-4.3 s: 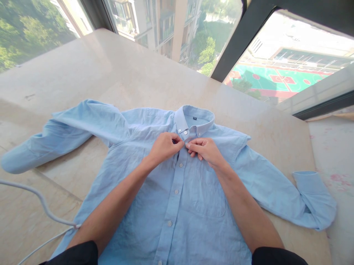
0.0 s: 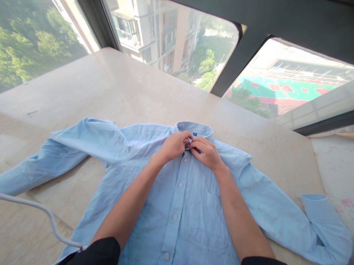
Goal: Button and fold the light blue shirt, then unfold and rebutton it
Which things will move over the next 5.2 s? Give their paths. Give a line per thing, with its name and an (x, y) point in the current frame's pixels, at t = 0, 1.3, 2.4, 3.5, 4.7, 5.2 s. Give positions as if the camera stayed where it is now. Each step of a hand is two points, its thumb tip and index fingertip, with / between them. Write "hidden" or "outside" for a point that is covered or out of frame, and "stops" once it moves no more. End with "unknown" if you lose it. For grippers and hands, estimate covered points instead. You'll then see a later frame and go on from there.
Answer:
left hand: (187, 141)/(193, 141) (186, 140)/(188, 135) (187, 148)/(190, 144) (188, 147)/(191, 146) (188, 150)/(191, 150) (188, 150)/(191, 150)
right hand: (193, 146)/(188, 149) (191, 146)/(187, 148) (193, 148)/(190, 142) (194, 147)/(190, 142) (196, 149)/(193, 144) (195, 148)/(190, 142)

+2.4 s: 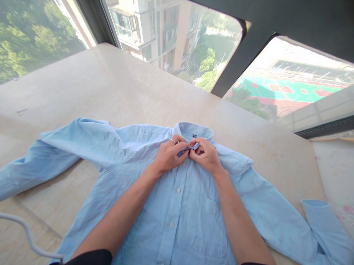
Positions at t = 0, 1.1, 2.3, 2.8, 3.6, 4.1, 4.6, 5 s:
right hand: (192, 151)/(189, 145) (193, 150)/(189, 145) (195, 152)/(192, 147) (194, 151)/(189, 145) (190, 153)/(189, 160) (190, 149)/(188, 150) stops

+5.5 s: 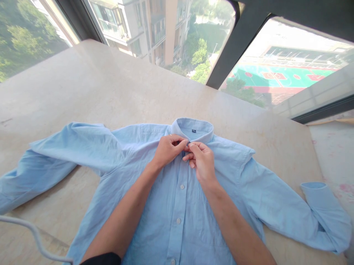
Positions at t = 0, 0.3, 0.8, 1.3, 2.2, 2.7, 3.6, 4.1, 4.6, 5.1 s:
left hand: (187, 142)/(189, 145) (187, 146)/(188, 145) (186, 147)/(189, 148) (186, 150)/(190, 150) (186, 151)/(189, 152) (188, 150)/(188, 152) (188, 143)/(187, 150) stops
right hand: (189, 143)/(189, 147) (203, 139)/(200, 140) (194, 146)/(189, 142) (195, 148)/(190, 145) (196, 149)/(190, 139) (195, 148)/(192, 133) (193, 149)/(190, 151) (192, 150)/(189, 152) stops

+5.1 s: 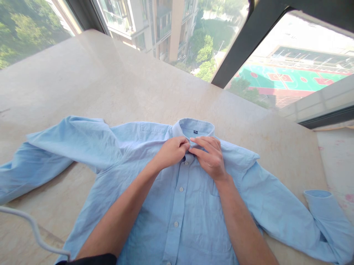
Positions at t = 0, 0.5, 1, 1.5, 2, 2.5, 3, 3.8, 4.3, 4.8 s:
light blue button-up shirt: (180, 197) (180, 196) (180, 196) (180, 197) (180, 196) (180, 196) (181, 196) (180, 201) (178, 206) (178, 195)
left hand: (188, 145)/(187, 151) (185, 145)/(187, 152) (188, 144)/(186, 150) (189, 142)/(186, 148) (189, 141)/(186, 148) (188, 143)/(189, 149) (187, 140)/(188, 134) (181, 135)/(182, 135) (182, 135)/(181, 134) (184, 120)/(179, 114)
right hand: (195, 149)/(189, 152) (194, 148)/(188, 150) (192, 150)/(193, 151) (192, 148)/(189, 149) (192, 148)/(188, 147) (192, 148)/(190, 147) (196, 145)/(193, 141) (203, 140)/(204, 139) (205, 137)/(204, 136) (206, 124)/(209, 121)

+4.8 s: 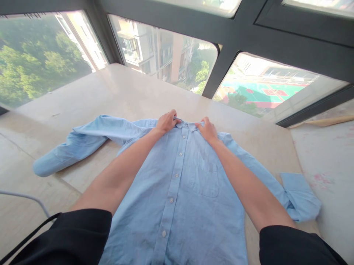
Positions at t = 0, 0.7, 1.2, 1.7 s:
light blue button-up shirt: (176, 180) (176, 180) (177, 184) (179, 188)
left hand: (180, 120)/(176, 116) (133, 123)/(130, 121) (107, 112)/(93, 113) (95, 128)/(90, 130)
right hand: (197, 123)/(200, 122) (212, 132)/(216, 131) (206, 133)/(207, 126) (159, 142)/(162, 132)

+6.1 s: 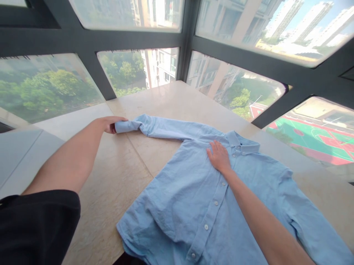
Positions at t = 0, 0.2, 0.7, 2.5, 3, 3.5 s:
light blue button-up shirt: (218, 197) (217, 198) (216, 203) (228, 222) (213, 216) (209, 213)
right hand: (208, 150)/(210, 143) (208, 150)/(210, 143) (206, 154)/(207, 145) outside outside/(251, 264) outside/(238, 248)

